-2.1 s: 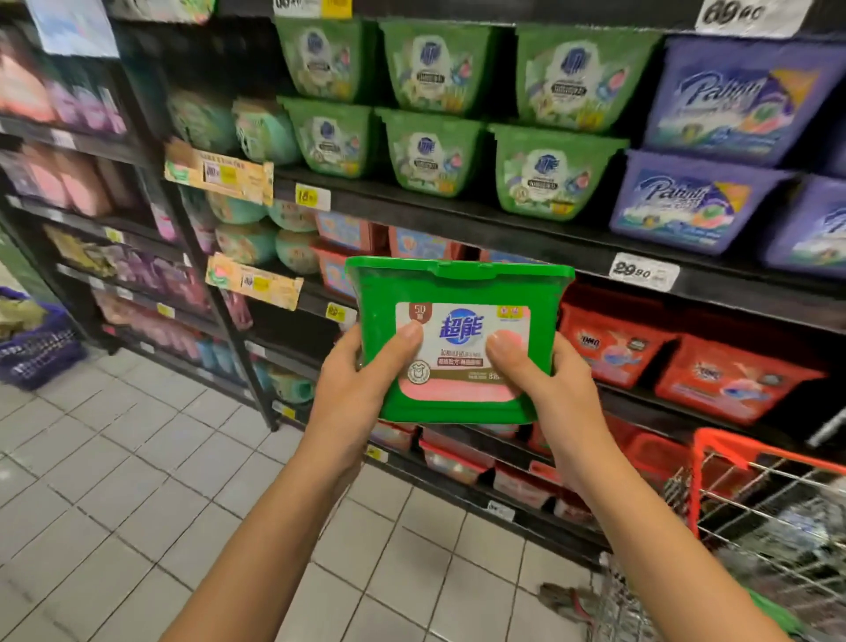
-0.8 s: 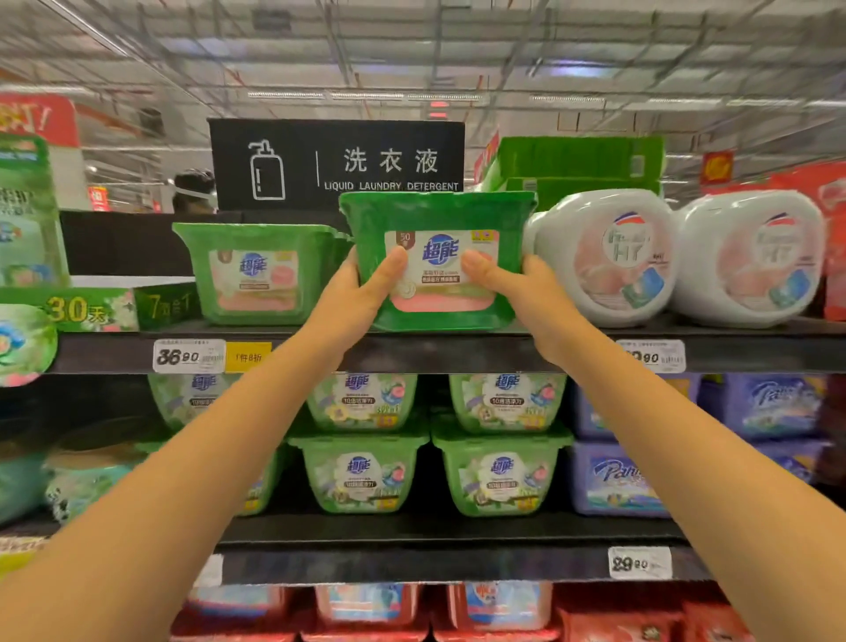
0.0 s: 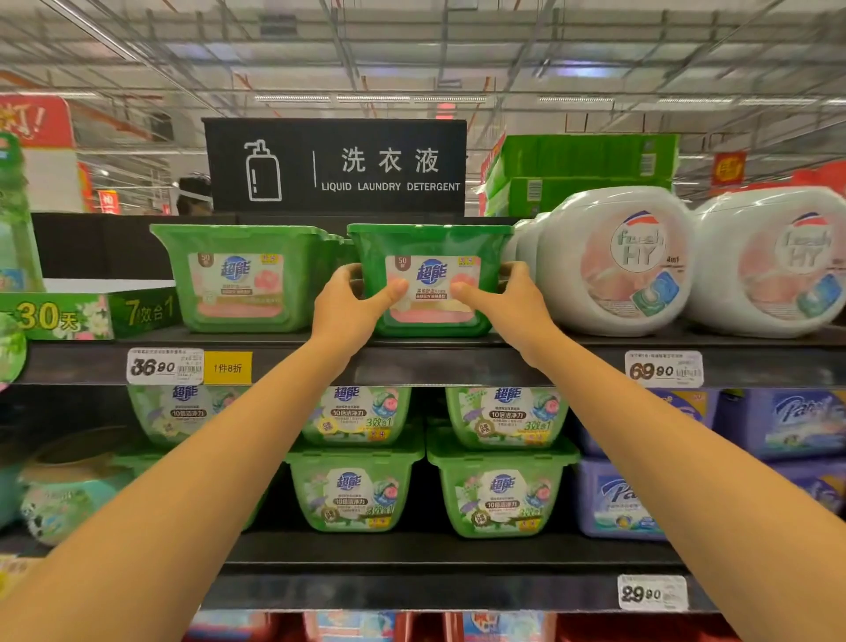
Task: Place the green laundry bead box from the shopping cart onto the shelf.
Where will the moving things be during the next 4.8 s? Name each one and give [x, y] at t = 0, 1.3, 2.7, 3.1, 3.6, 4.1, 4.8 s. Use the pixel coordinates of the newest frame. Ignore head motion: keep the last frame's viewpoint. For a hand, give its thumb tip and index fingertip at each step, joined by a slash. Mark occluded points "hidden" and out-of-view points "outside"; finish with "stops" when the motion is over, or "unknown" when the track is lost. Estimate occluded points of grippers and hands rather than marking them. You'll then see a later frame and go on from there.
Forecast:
left hand: [401, 278]/[361, 264] outside unknown
right hand: [452, 286]/[484, 272] outside unknown

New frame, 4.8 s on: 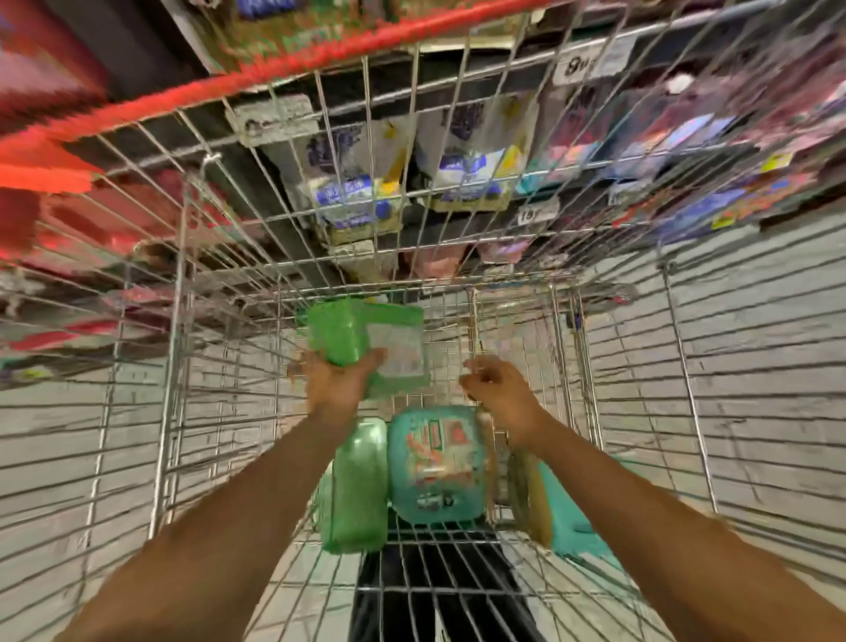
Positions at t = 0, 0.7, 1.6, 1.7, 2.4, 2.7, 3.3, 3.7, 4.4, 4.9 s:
light green laundry bead box: [370, 347] [475, 315] [374, 393] [416, 402] [245, 438] hidden hidden hidden hidden hidden
left hand: [393, 350]/[351, 344] [445, 347]/[412, 300] [301, 500]/[376, 347] [200, 534]/[383, 366] outside/[110, 359] unknown
right hand: [460, 382]/[464, 367] [535, 299]/[520, 273] [505, 421]/[515, 275] [498, 408]/[509, 271] [334, 437]/[446, 253] unknown

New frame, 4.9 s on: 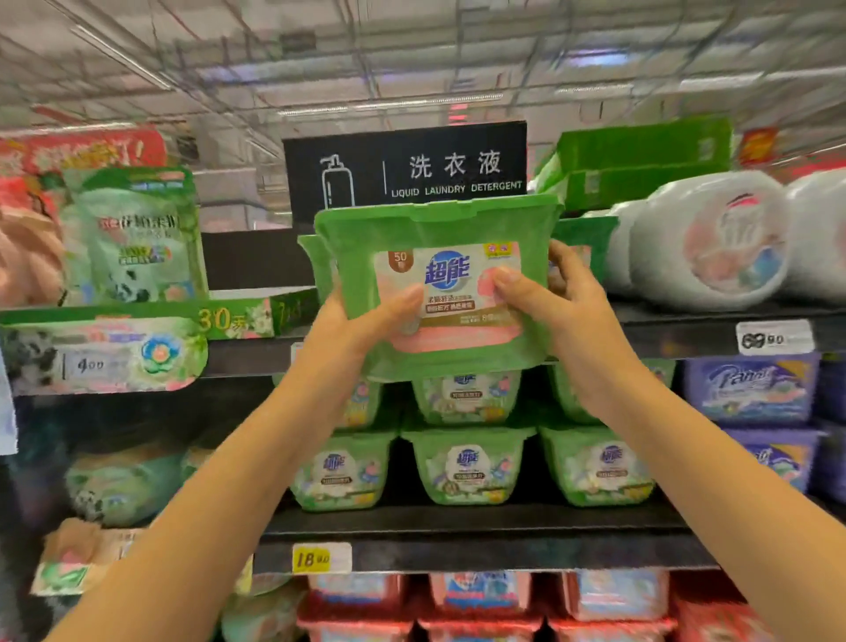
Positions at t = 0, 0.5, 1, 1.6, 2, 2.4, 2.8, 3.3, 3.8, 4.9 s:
light green laundry bead box: [443, 287] [385, 151] [364, 177] [367, 181] [364, 180] [348, 187] hidden hidden hidden hidden
left hand: [422, 299]/[411, 274] [362, 155]/[363, 163] [340, 178]/[344, 190] [346, 192]/[343, 193] [325, 195]/[309, 192] [315, 283]/[326, 275] [385, 562]/[398, 568] outside unknown
right hand: [497, 276]/[514, 242] [423, 145]/[455, 128] [389, 173]/[421, 151] [387, 189]/[424, 151] [404, 179]/[423, 157] [454, 279]/[445, 275] [533, 583]/[521, 583] outside unknown

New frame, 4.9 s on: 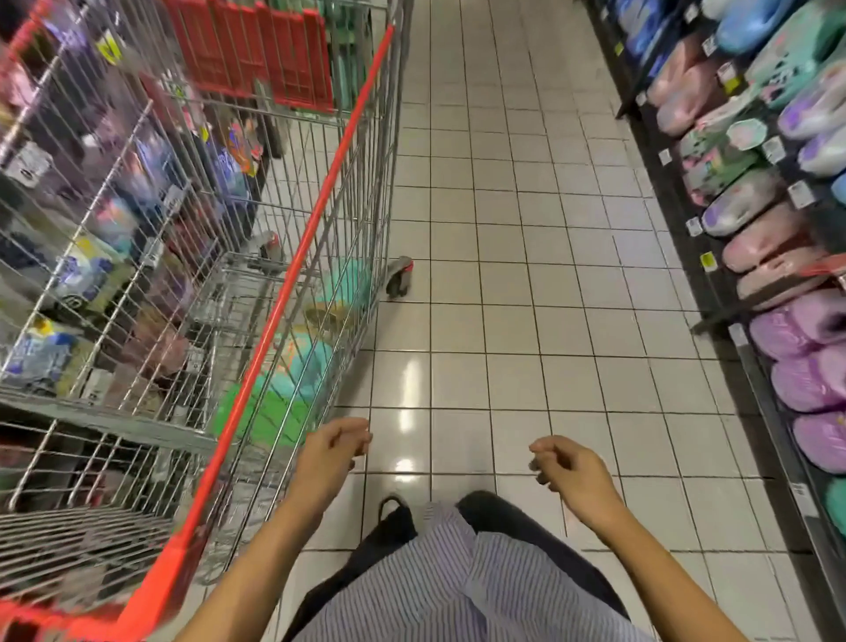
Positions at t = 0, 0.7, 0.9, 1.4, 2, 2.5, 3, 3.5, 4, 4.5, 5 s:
light green laundry bead box: [262, 418] [262, 418] [262, 418] [262, 418] [268, 413] [240, 383] [172, 266] [43, 196] outside outside hidden
left hand: [359, 428]/[369, 421] [324, 244]/[326, 232] [164, 229]/[162, 195] [168, 372]/[177, 369] [275, 431]/[273, 446] [234, 393]/[238, 407] [160, 267]/[169, 281] [46, 206]/[10, 243] outside outside unknown
right hand: [542, 452]/[528, 447] [380, 158]/[371, 150] [252, 73]/[239, 70] [185, 282]/[197, 289] [236, 400]/[226, 401] [230, 372]/[214, 375] [208, 249]/[154, 253] [42, 182]/[53, 203] outside outside outside

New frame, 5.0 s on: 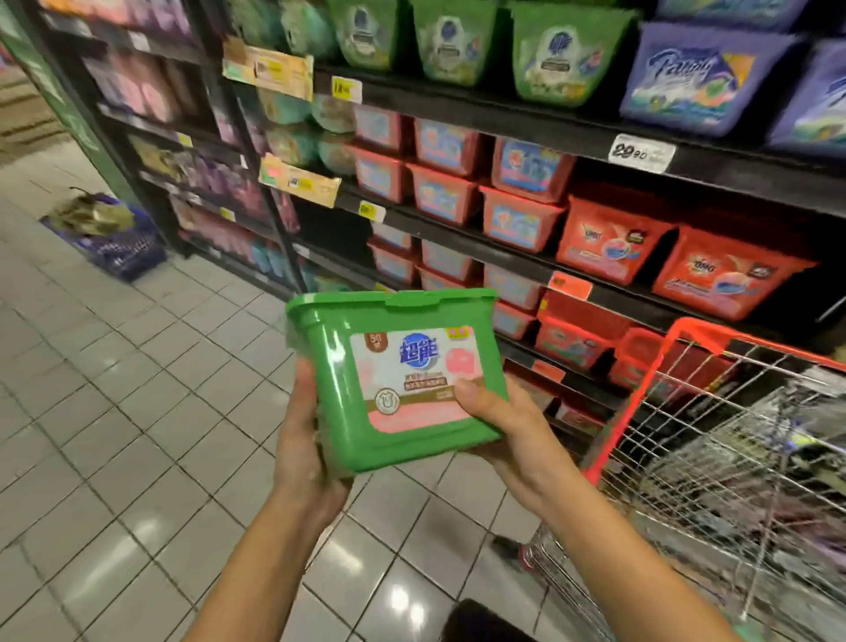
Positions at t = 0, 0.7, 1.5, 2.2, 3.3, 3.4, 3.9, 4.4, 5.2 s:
light green laundry bead box: [400, 379] [386, 160] outside outside outside outside outside outside hidden
left hand: [315, 355]/[368, 348] [348, 144]/[356, 138] outside outside outside outside outside [433, 36]/[436, 24] [399, 380]/[401, 385]
right hand: [446, 400]/[442, 360] [395, 164]/[419, 139] outside outside outside outside outside [524, 51]/[520, 29] [387, 529]/[390, 524]

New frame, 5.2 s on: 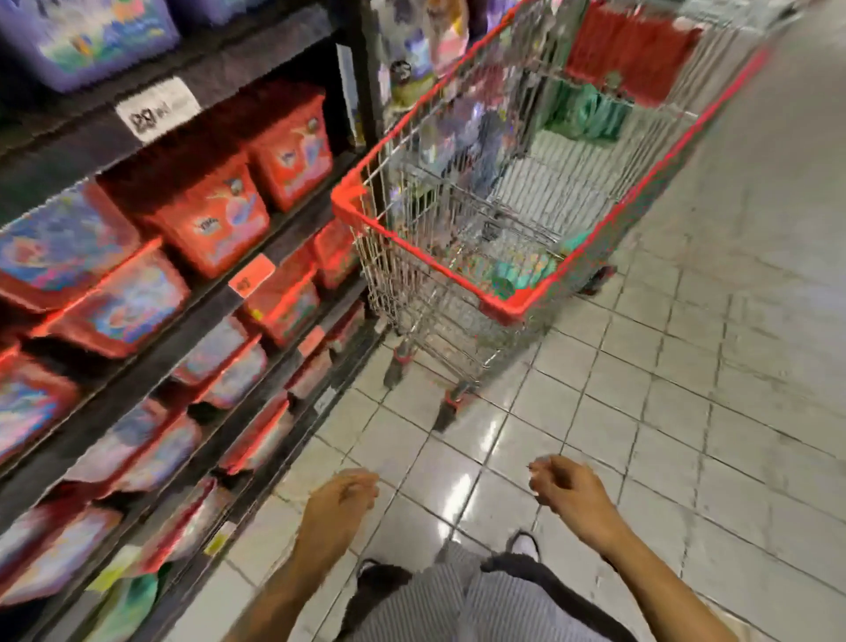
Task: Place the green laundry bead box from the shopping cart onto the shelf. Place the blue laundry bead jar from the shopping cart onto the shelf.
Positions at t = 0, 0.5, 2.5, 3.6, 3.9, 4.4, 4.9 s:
blue laundry bead jar with gold lid: [520, 274] [520, 274] [520, 272] [507, 229] [519, 174] [556, 84] [578, 121]
left hand: [372, 485]/[383, 479] [570, 401]/[582, 396] [508, 269]/[491, 270] [496, 220]/[488, 243] [507, 166]/[498, 183] [543, 80]/[510, 113] [582, 118]/[532, 164]
right hand: [544, 482]/[536, 481] [724, 439]/[714, 432] [543, 273]/[541, 266] [511, 217]/[515, 221] [523, 161]/[520, 176] [549, 61]/[565, 81] [567, 62]/[552, 103]

